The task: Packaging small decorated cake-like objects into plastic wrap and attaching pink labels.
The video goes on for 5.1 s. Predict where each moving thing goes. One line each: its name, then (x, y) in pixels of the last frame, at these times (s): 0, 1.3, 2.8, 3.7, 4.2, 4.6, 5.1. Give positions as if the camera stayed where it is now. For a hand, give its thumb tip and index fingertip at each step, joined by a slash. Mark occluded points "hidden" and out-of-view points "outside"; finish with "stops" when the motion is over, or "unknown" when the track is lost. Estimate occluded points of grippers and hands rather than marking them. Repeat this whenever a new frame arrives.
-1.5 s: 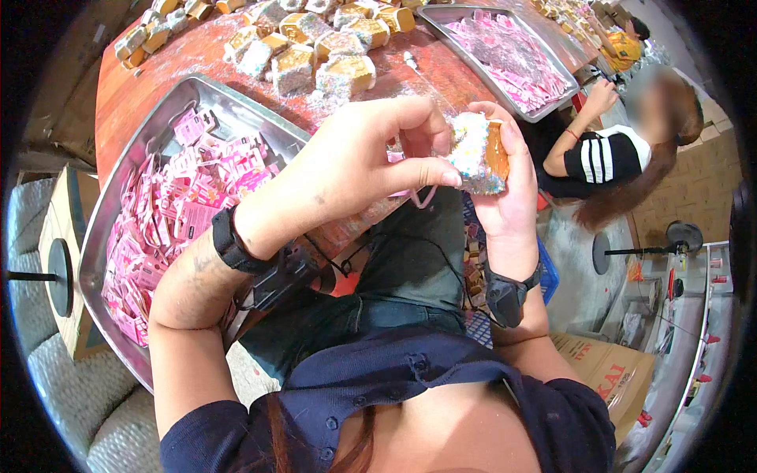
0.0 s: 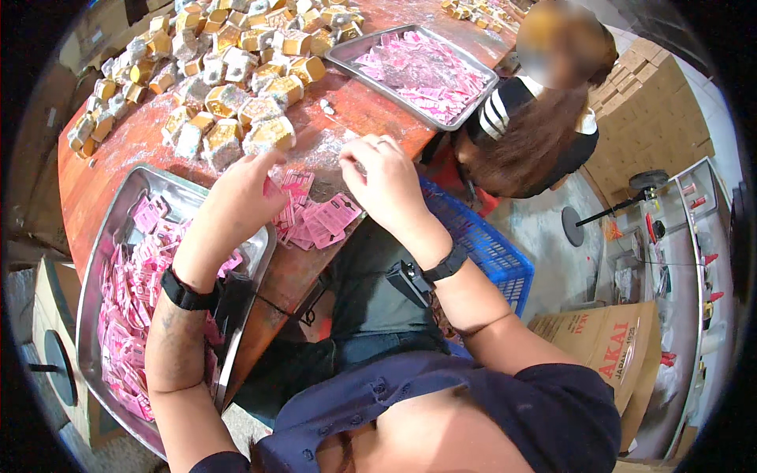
gingerbread house ornament: (270, 136) (270, 136) (273, 136) (340, 93) (358, 121) (361, 127) (383, 125)
pink label tag: hidden (325, 164) (232, 149) (266, 215) (295, 262) (301, 264) hidden
left hand: (279, 197)/(279, 159) (320, 194)/(337, 106) (230, 113)/(235, 109) (292, 153)/(289, 157) (323, 190)/(308, 193) (325, 194)/(312, 193) (335, 177)/(326, 177)
right hand: (347, 166)/(348, 166) (363, 138)/(354, 130) (266, 116)/(280, 107) (341, 137)/(377, 61) (357, 177)/(413, 71) (358, 181)/(419, 73) (384, 169)/(437, 89)

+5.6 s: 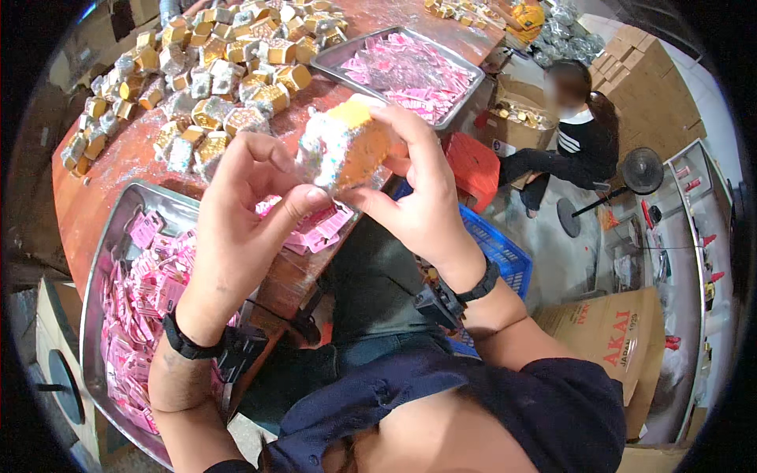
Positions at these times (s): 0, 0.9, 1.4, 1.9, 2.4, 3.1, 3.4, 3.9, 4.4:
gingerbread house ornament: (345, 147) (475, 137) hidden hidden hidden hidden hidden hidden hidden
pink label tag: hidden hidden hidden hidden (287, 191) (288, 158) (297, 155) (284, 183) (288, 188)
left hand: (316, 190)/(288, 163) (296, 174)/(284, 137) (274, 153)/(268, 152) (266, 175)/(257, 170) (286, 225)/(270, 197) (275, 157)/(268, 160) (281, 154)/(277, 157) (275, 151)/(286, 162) (284, 168)/(297, 159)
right hand: (348, 190)/(375, 109) (472, 173)/(498, 114) (469, 227)/(479, 183) (391, 158)/(392, 142) (338, 180)/(337, 173) (361, 177)/(368, 174) (356, 167)/(355, 165) (355, 164)/(358, 162) (349, 151)/(349, 149)

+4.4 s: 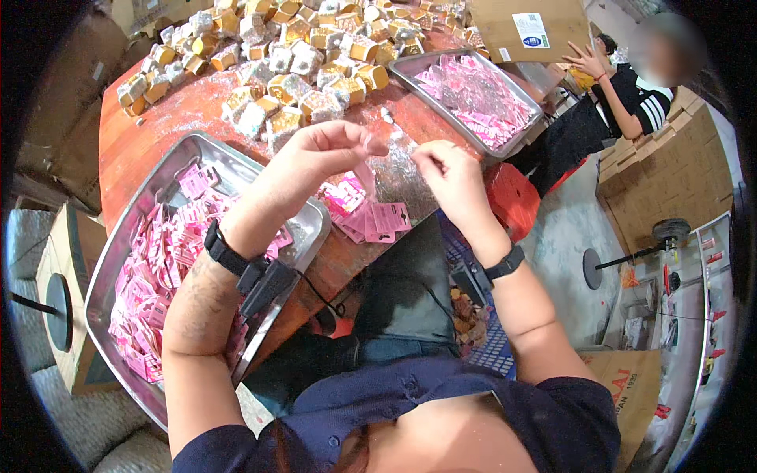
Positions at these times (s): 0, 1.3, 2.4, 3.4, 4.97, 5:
gingerbread house ornament: (282, 125) (282, 125) (285, 131) (395, 109) (414, 121) (413, 122)
pink label tag: (364, 175) (374, 187) (266, 104) (340, 183) (339, 167) (339, 166)
left hand: (366, 156)/(377, 151) (373, 155)/(365, 150) (243, 70)/(255, 65) (368, 151)/(353, 150) (361, 162)/(354, 157) (362, 162)/(355, 158)
right hand: (421, 157)/(421, 155) (394, 149)/(388, 152) (294, 132)/(296, 99) (400, 150)/(429, 82) (424, 161)/(438, 100) (422, 162)/(437, 100)

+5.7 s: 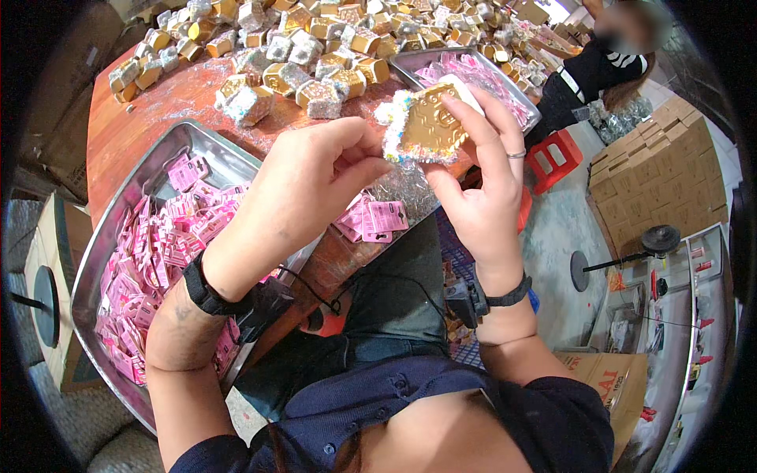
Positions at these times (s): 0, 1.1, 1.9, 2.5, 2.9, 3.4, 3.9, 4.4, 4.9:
pink label tag: hidden hidden (349, 211) (367, 212) (362, 179) (392, 211) (398, 232) (391, 234) (400, 231)
left hand: (375, 171)/(364, 160) (348, 214)/(358, 185) (350, 220)/(349, 200) (363, 185)/(374, 158) (388, 165)/(386, 146) (391, 161)/(389, 142) (393, 147)/(401, 155) (386, 157)/(380, 151) (252, 119)/(237, 95)
right hand: (438, 166)/(450, 103) (424, 205)/(427, 178) (421, 166)/(425, 165) (390, 196)/(389, 193) (397, 163)/(399, 157) (409, 154)/(392, 155) (405, 167)/(395, 191) (399, 172)/(382, 167) (402, 181)/(396, 178)

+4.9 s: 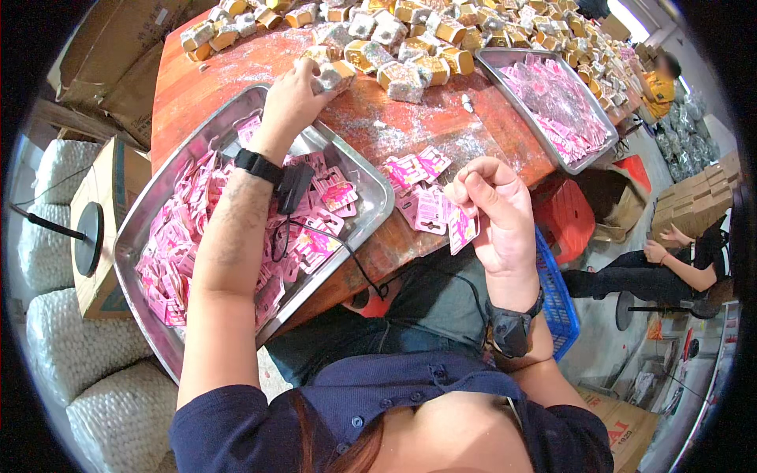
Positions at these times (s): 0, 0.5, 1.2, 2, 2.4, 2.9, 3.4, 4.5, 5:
gingerbread house ornament: (332, 77) (413, 88) (457, 146) (457, 176) (451, 178) (457, 171) (464, 163) hidden hidden
pink label tag: (462, 228) (497, 221) (506, 190) hidden hidden hidden hidden hidden hidden
left hand: (327, 92)/(312, 66) (429, 112)/(413, 27) (442, 156)/(491, 101) (442, 159)/(513, 119) (441, 151)/(515, 109) (449, 161)/(524, 117) (449, 173)/(519, 100) (404, 180)/(409, 156) (406, 195)/(405, 190)
right hand: (474, 178)/(468, 174) (489, 175)/(490, 169) (480, 164)/(486, 158) (473, 176)/(481, 164) (468, 172)/(471, 158) (471, 168)/(475, 156) (456, 176)/(483, 141) (515, 212)/(526, 199) (480, 176)/(482, 173)

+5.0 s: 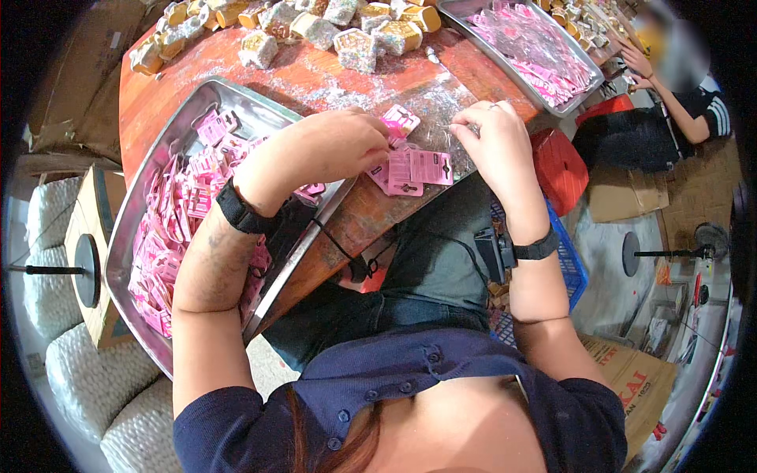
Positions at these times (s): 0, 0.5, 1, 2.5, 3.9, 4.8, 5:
gingerbread house ornament: (355, 51) (355, 51) (355, 51) (355, 51) (363, 59) (486, 69) (482, 67)
pink label tag: (390, 137) (399, 133) (393, 124) (406, 138) (450, 137) (520, 184) (520, 184)
left hand: (380, 159)/(380, 154) (399, 104)/(398, 111) (385, 72)/(397, 41) (427, 101)/(422, 102) (365, 78)/(380, 40) (469, 122)/(488, 41) (469, 122)/(498, 38)
right hand: (458, 128)/(460, 125) (461, 129)/(462, 124) (463, 120)/(462, 113) (433, 102)/(426, 101) (471, 101)/(464, 97) (530, 148)/(535, 126) (530, 142)/(533, 130)

